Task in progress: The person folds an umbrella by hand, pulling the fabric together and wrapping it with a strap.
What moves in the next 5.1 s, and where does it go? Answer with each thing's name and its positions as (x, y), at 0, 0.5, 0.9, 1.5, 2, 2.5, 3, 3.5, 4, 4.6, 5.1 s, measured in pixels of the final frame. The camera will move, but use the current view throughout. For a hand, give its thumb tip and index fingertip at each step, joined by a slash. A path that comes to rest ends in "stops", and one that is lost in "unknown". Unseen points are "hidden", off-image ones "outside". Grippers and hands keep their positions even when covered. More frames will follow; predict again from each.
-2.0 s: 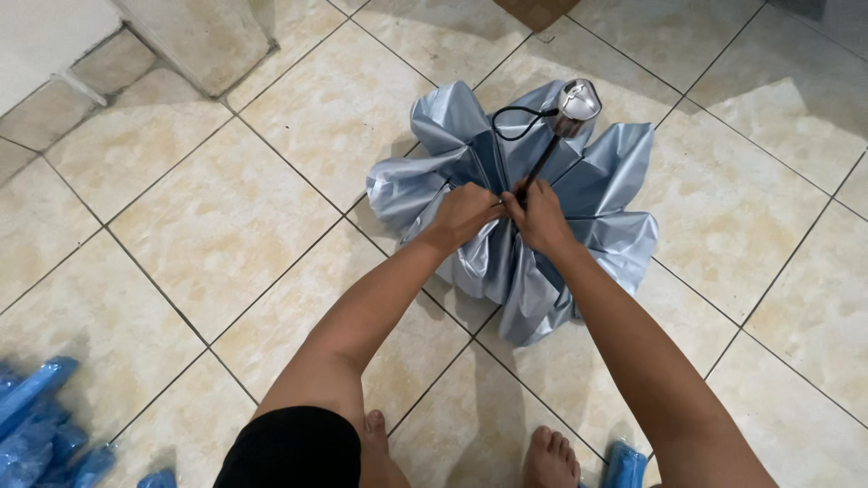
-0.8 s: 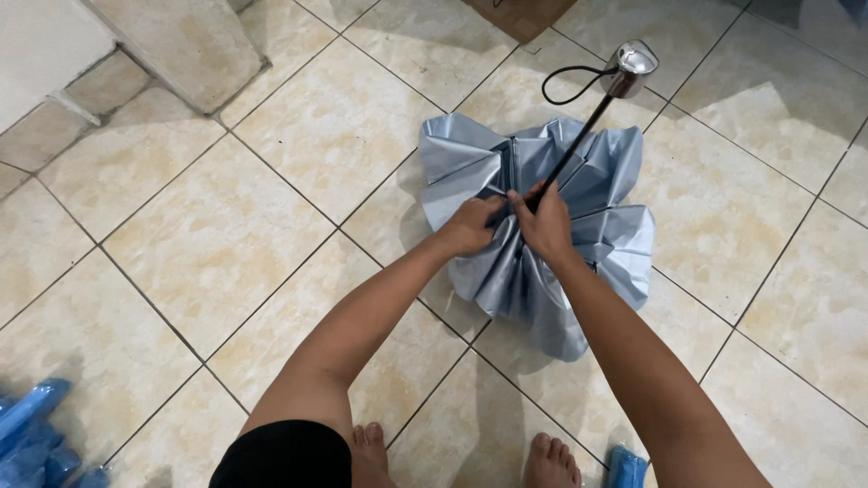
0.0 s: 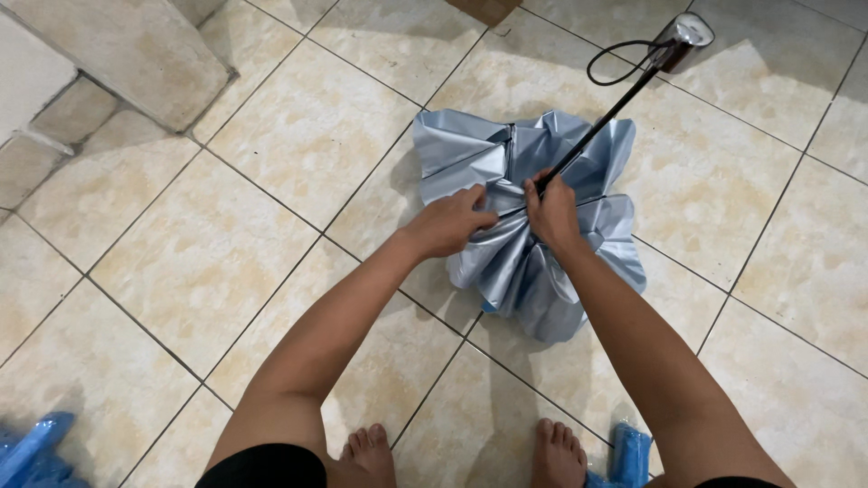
silver and blue folding umbrella: (532, 203) (537, 206) (539, 208) (540, 210) (539, 208) (527, 209) (534, 209) (536, 208) (536, 200) (549, 206) (549, 207)
left hand: (473, 227)/(483, 231) (470, 239)/(479, 219) (456, 228)/(480, 214) (459, 217)/(466, 216) (473, 267)/(490, 257) (466, 216)/(481, 204) (454, 198)/(439, 195) (487, 261)/(518, 222) (493, 249)/(522, 216) (484, 223)/(484, 211) (468, 220)/(473, 219)
right hand: (530, 178)/(537, 181) (536, 179)/(541, 181) (537, 181)/(542, 185) (539, 186)/(544, 188) (538, 183)/(543, 186) (523, 195)/(526, 195) (536, 195)/(539, 191) (511, 198)/(515, 192) (535, 192)/(539, 193) (548, 185)/(547, 191) (544, 185)/(545, 191)

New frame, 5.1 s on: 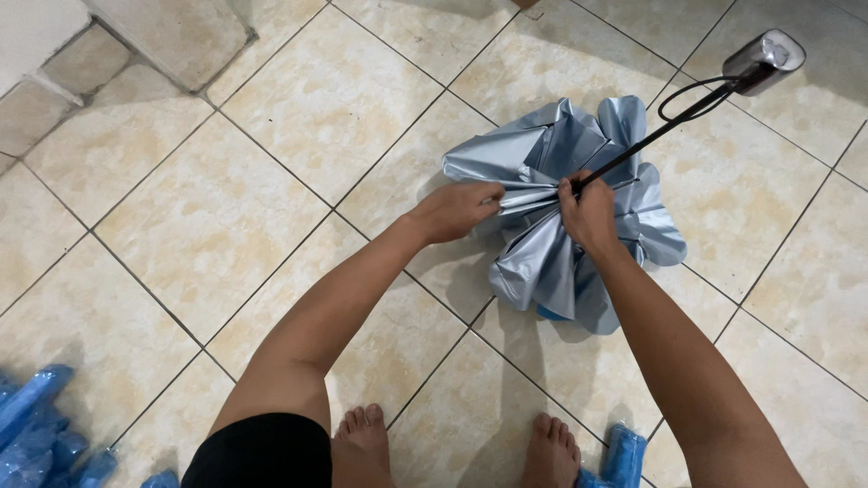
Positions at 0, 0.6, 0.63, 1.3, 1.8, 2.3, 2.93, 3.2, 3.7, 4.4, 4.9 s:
silver and blue folding umbrella: (570, 201) (553, 200) (552, 199) (559, 199) (552, 200) (555, 197) (557, 195) (561, 193) (546, 198) (540, 202) (553, 202)
left hand: (486, 208)/(491, 207) (527, 234)/(521, 228) (515, 226)/(518, 218) (461, 197)/(458, 194) (478, 195)/(465, 177) (484, 224)/(516, 189) (497, 255)/(533, 213) (516, 237)/(525, 217) (471, 203)/(482, 201) (477, 200)/(478, 167) (487, 242)/(520, 193)
right hand: (566, 178)/(566, 185) (544, 186)/(547, 194) (543, 187)/(546, 195) (564, 196)/(567, 199) (543, 202)/(544, 202) (529, 190)/(536, 199) (526, 186)/(539, 192) (548, 180)/(549, 182) (531, 197)/(534, 193) (529, 211)/(532, 200) (526, 190)/(535, 191)

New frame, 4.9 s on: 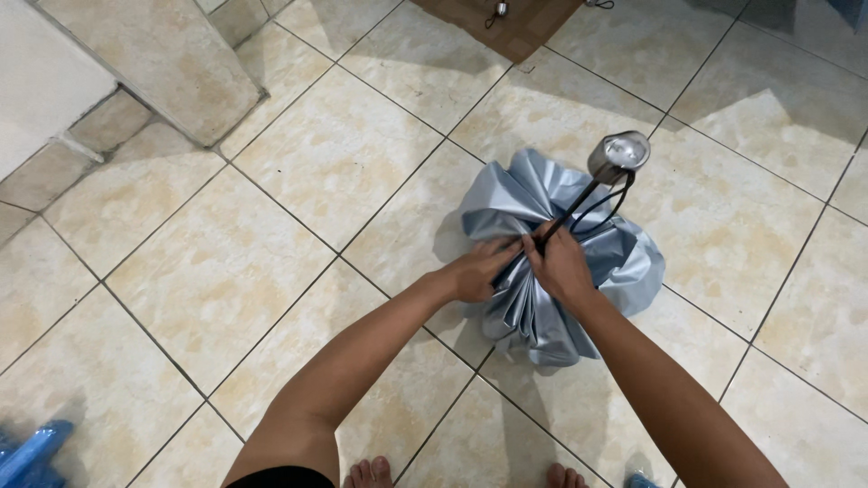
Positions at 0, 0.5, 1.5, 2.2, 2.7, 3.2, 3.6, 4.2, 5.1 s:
silver and blue folding umbrella: (553, 248) (563, 255) (564, 260) (564, 261) (565, 259) (552, 266) (562, 274) (567, 276) (579, 266)
left hand: (490, 288)/(520, 240) (482, 269)/(489, 253) (471, 271)/(484, 261) (488, 285)/(488, 285) (497, 283)/(498, 276) (527, 263)/(531, 252) (485, 252)/(488, 246) (504, 260)/(517, 257) (547, 317)/(558, 269)
right hand: (526, 237)/(535, 237) (554, 234)/(557, 235) (547, 238)/(551, 239) (548, 238)/(553, 237) (551, 236)/(555, 235) (527, 255)/(537, 252) (558, 279)/(559, 273) (562, 282)/(567, 278) (568, 256)/(578, 248)

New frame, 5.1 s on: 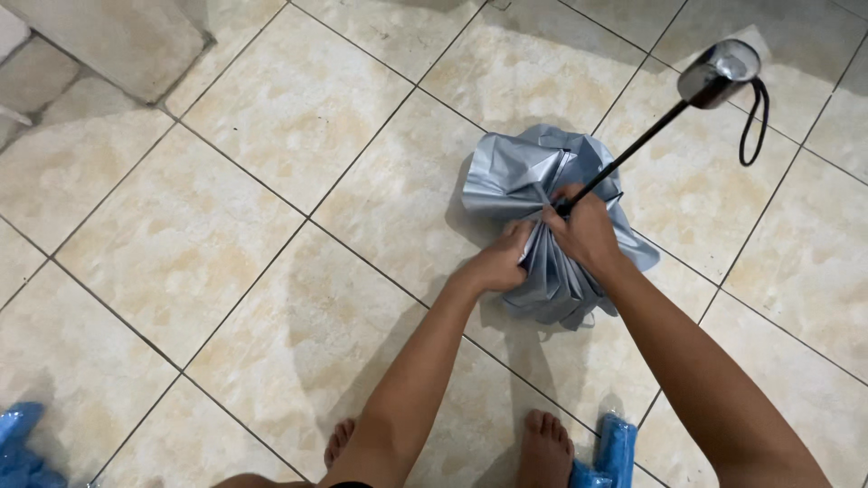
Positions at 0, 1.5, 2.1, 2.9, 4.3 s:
silver and blue folding umbrella: (556, 217) (558, 250) (536, 237) (543, 227) (565, 224)
left hand: (523, 270)/(534, 220) (488, 232)/(468, 227) (458, 226)/(453, 219) (513, 263)/(537, 231) (493, 257)/(509, 225)
right hand: (545, 207)/(555, 198) (575, 257)/(583, 249) (553, 248)/(556, 237) (535, 221)/(543, 217) (570, 215)/(573, 214)

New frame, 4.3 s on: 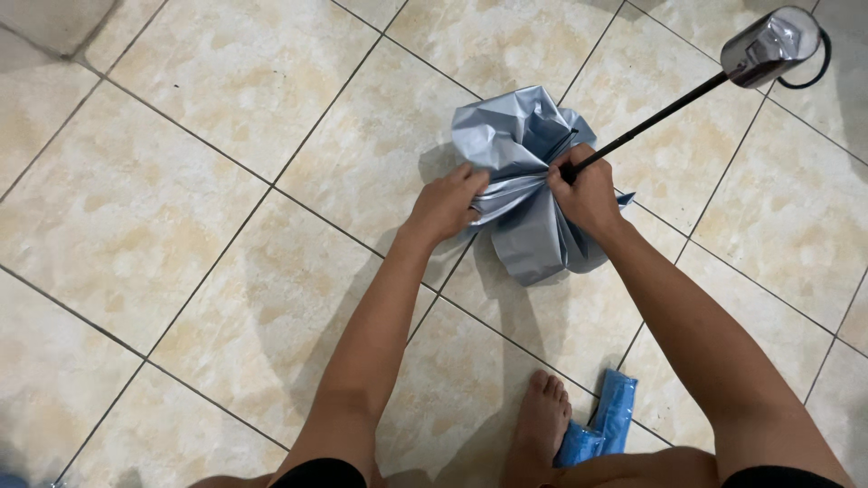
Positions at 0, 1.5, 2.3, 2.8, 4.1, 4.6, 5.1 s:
silver and blue folding umbrella: (548, 180) (551, 196) (554, 201) (561, 195) (567, 214) (577, 204) (572, 211)
left hand: (475, 218)/(490, 184) (495, 197)/(517, 184) (505, 197)/(514, 175) (515, 239)/(537, 204) (502, 213)/(513, 199) (515, 217)/(507, 209) (518, 217)/(512, 221)
right hand: (552, 171)/(555, 169) (549, 191)/(559, 190) (543, 199)/(552, 197) (554, 188)/(569, 183) (558, 211)/(568, 206) (580, 187)/(588, 180) (576, 182)/(583, 180)

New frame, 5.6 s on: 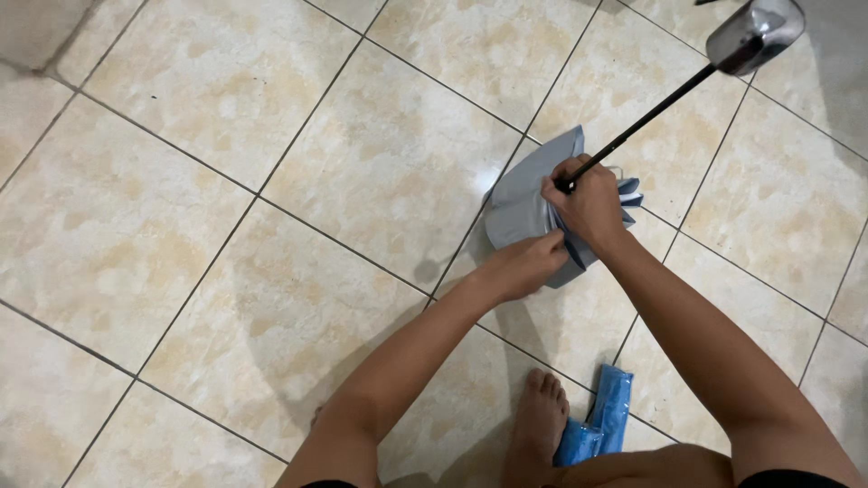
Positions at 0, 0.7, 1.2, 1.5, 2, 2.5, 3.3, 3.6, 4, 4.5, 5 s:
silver and blue folding umbrella: (553, 201) (543, 202) (538, 186) (533, 181) (522, 182) (520, 210) (484, 296) (481, 299) (501, 255) (503, 208) (528, 156)
left hand: (546, 265)/(548, 267) (524, 213)/(527, 197) (516, 185)/(515, 171) (522, 202)/(519, 164) (469, 143)/(468, 121) (448, 175)/(459, 172) (495, 266)/(511, 258) (506, 243)/(501, 240) (456, 144)/(454, 145) (452, 194)/(471, 201) (453, 181)/(439, 158)
right hand: (545, 180)/(557, 181) (535, 193)/(544, 190) (529, 180)/(540, 182) (527, 174)/(540, 174) (523, 187)/(532, 188) (500, 249)/(519, 252) (467, 342)/(487, 344) (473, 341)/(489, 347) (492, 241)/(498, 234) (525, 199)/(534, 198) (589, 154)/(599, 155)

